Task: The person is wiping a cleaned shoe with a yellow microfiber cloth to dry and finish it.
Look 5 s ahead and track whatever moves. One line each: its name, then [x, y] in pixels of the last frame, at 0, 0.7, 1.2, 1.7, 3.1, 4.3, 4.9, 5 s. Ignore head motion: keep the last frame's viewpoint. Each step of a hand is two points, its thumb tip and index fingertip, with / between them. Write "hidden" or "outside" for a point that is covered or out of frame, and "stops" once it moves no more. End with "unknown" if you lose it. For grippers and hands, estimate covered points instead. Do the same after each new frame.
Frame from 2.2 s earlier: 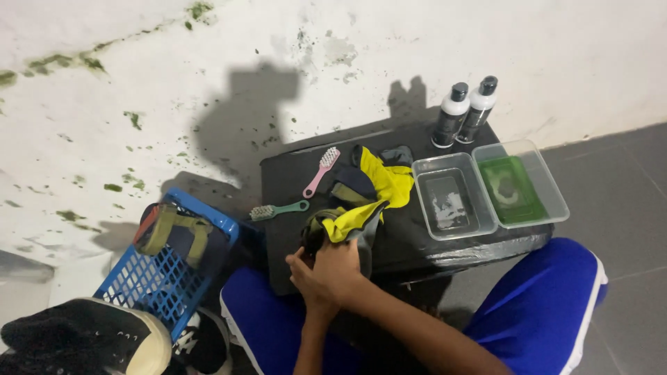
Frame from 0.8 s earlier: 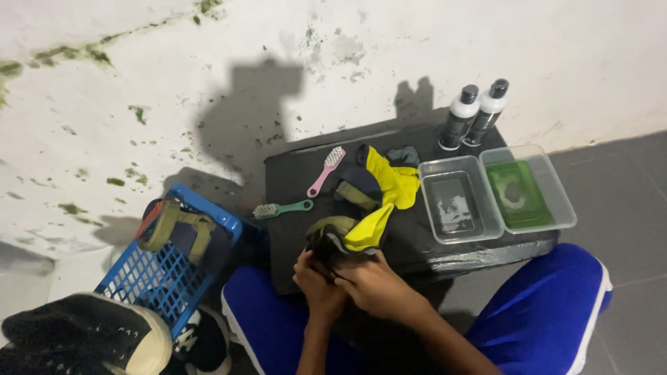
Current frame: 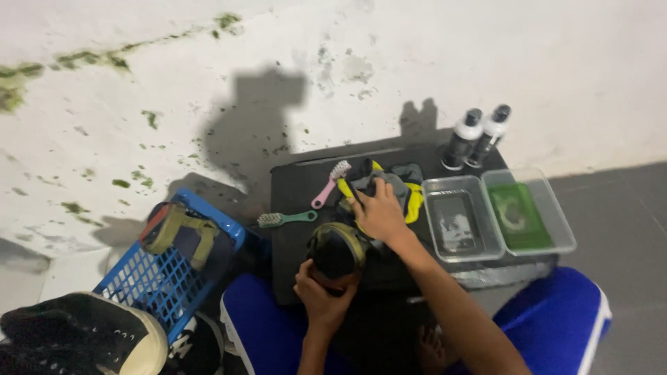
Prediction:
right hand: [353, 202]/[355, 189] [359, 188]/[367, 184] [365, 190]/[372, 182] [349, 214]/[363, 198] [347, 213]/[369, 199] [347, 216]/[362, 196] [352, 199]/[356, 197] [349, 204]/[361, 198]

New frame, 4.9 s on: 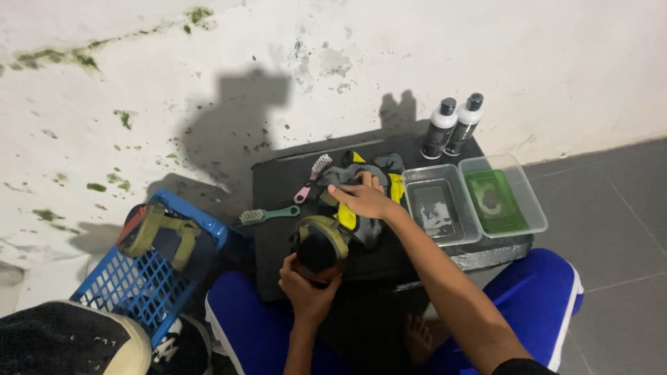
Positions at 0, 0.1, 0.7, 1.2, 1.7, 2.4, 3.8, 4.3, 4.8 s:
sandal with olive straps and red sole: [327, 227] [327, 227] [326, 228] [328, 228] [326, 231] [328, 232] [329, 229] [334, 229] [349, 264]
yellow and gray microfiber cloth: [355, 202] [355, 202] [350, 199] [341, 125] [337, 189] [360, 200] [371, 279] [352, 284] [383, 238]
left hand: [336, 275]/[295, 256] [337, 275]/[297, 256] [337, 275]/[295, 256] [336, 275]/[295, 258] [338, 275]/[295, 258] [342, 276]/[296, 260] [341, 276]/[324, 255] [336, 276]/[321, 256] [353, 299]/[339, 266]
right hand: [332, 191]/[338, 189] [330, 196]/[343, 190] [349, 175]/[361, 186] [336, 125]/[347, 114] [337, 208]/[334, 190] [352, 234]/[349, 215] [361, 302]/[368, 286] [349, 321]/[340, 313] [375, 238]/[379, 225]

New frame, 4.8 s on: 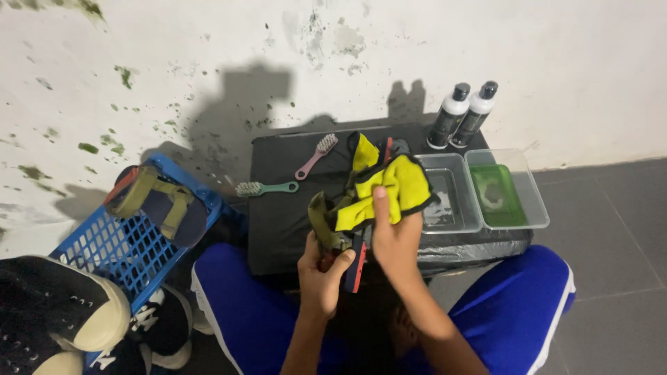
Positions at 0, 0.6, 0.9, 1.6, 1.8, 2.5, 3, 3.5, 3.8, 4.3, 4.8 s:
sandal with olive straps and red sole: [349, 224] [312, 200] [330, 200] [349, 219] [337, 205] [323, 197] [326, 198] [332, 191] [353, 214] [334, 227] [343, 195]
yellow and gray microfiber cloth: [388, 194] [352, 270] [418, 183] [409, 175] [363, 237] [357, 220] [372, 195] [369, 231] [410, 156] [392, 196] [368, 253]
left hand: [350, 258]/[338, 226] [306, 237]/[299, 223] [329, 246]/[306, 227] [339, 269]/[331, 265] [339, 254]/[324, 246] [323, 233]/[313, 223] [329, 227]/[317, 222] [332, 222]/[324, 225] [337, 264]/[331, 259] [305, 257]/[303, 262] [314, 214]/[318, 216]
right hand: [380, 192]/[385, 181] [342, 284]/[345, 266] [397, 192]/[419, 168] [395, 181]/[401, 171] [352, 237]/[368, 223] [347, 223]/[360, 230] [355, 200]/[367, 198] [351, 235]/[374, 219] [396, 158]/[393, 159] [389, 165]/[384, 169] [364, 242]/[355, 246]

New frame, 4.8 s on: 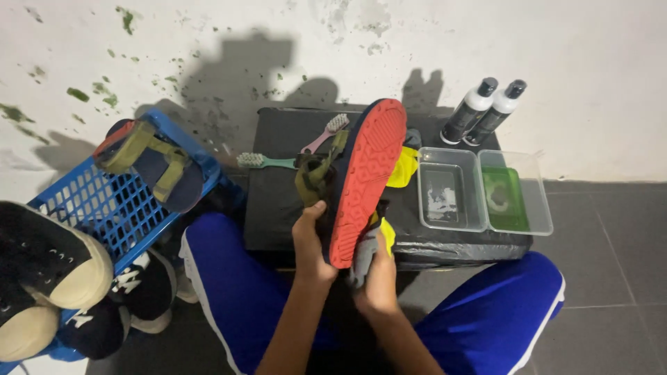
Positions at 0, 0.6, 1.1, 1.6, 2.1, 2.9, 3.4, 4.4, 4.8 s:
sandal with olive straps and red sole: [357, 182] [359, 183] [358, 206] [339, 204] [326, 203] [322, 198] [324, 197] [331, 200] [332, 202]
yellow and gray microfiber cloth: [372, 246] [370, 265] [387, 230] [363, 283] [384, 211] [359, 166] [367, 167] [380, 168] [395, 141]
left hand: [325, 199]/[329, 202] [331, 209]/[334, 208] [340, 241]/[341, 237] [322, 235]/[318, 232] [336, 231]/[305, 204] [324, 217]/[307, 217] [331, 218]/[311, 217] [337, 222]/[316, 223] [338, 225]/[320, 224]
right hand: [369, 234]/[359, 237] [378, 245]/[361, 234] [395, 207]/[371, 202] [377, 263]/[357, 260] [395, 206]/[394, 202] [348, 177]/[365, 170] [360, 177]/[380, 179] [374, 183]/[386, 177] [391, 132]/[397, 135]

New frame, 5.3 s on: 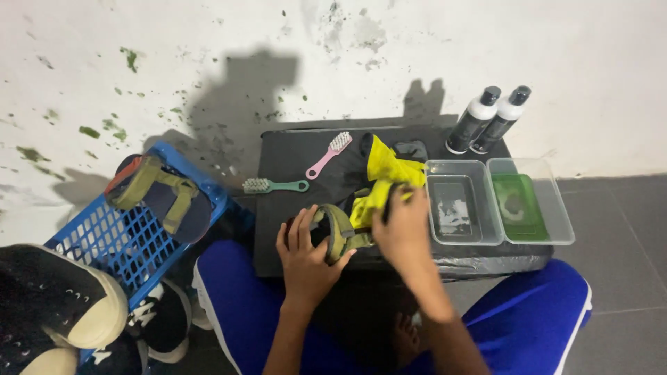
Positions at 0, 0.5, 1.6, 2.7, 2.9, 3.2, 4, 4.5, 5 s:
sandal with olive straps and red sole: [344, 226] [345, 222] [340, 222] [352, 221] [346, 225] [355, 216] [356, 223] [351, 224] [344, 224]
yellow and gray microfiber cloth: [379, 203] [384, 177] [359, 194] [418, 161] [331, 165] [324, 159] stops
left hand: [354, 247]/[330, 243] [351, 249]/[335, 236] [358, 244]/[330, 233] [361, 244]/[334, 231] [362, 247]/[333, 232] [355, 248]/[334, 232] [359, 251]/[330, 237] [364, 255]/[340, 235] [361, 221]/[336, 202]
right hand: [377, 211]/[391, 192] [381, 185]/[391, 176] [352, 206]/[357, 196] [441, 142]/[438, 133] [351, 172]/[349, 172] [379, 246]/[372, 251] outside [357, 207]/[361, 196] [359, 172]/[358, 163]

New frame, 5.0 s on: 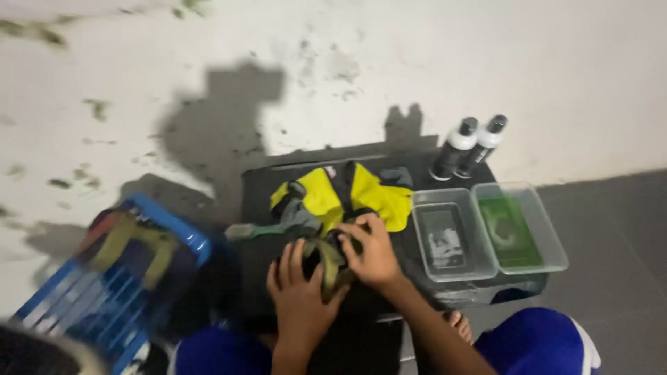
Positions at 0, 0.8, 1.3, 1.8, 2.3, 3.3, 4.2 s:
sandal with olive straps and red sole: [329, 258] [334, 238] [334, 238] [312, 236] [335, 242] [335, 233] [338, 237]
yellow and gray microfiber cloth: [379, 196] [379, 196] [364, 172] [388, 186] [332, 225] [338, 208] [337, 211]
left hand: [346, 253]/[320, 237] [344, 259]/[318, 245] [345, 259]/[316, 239] [312, 237]/[301, 209] [312, 242]/[312, 249] [320, 243]/[320, 242] [320, 240]/[319, 248]
right hand: [341, 205]/[339, 196] [357, 188]/[358, 176] [372, 179]/[374, 170] [430, 179]/[423, 172] [322, 251]/[331, 217] [341, 217]/[344, 216] [342, 222]/[341, 203]

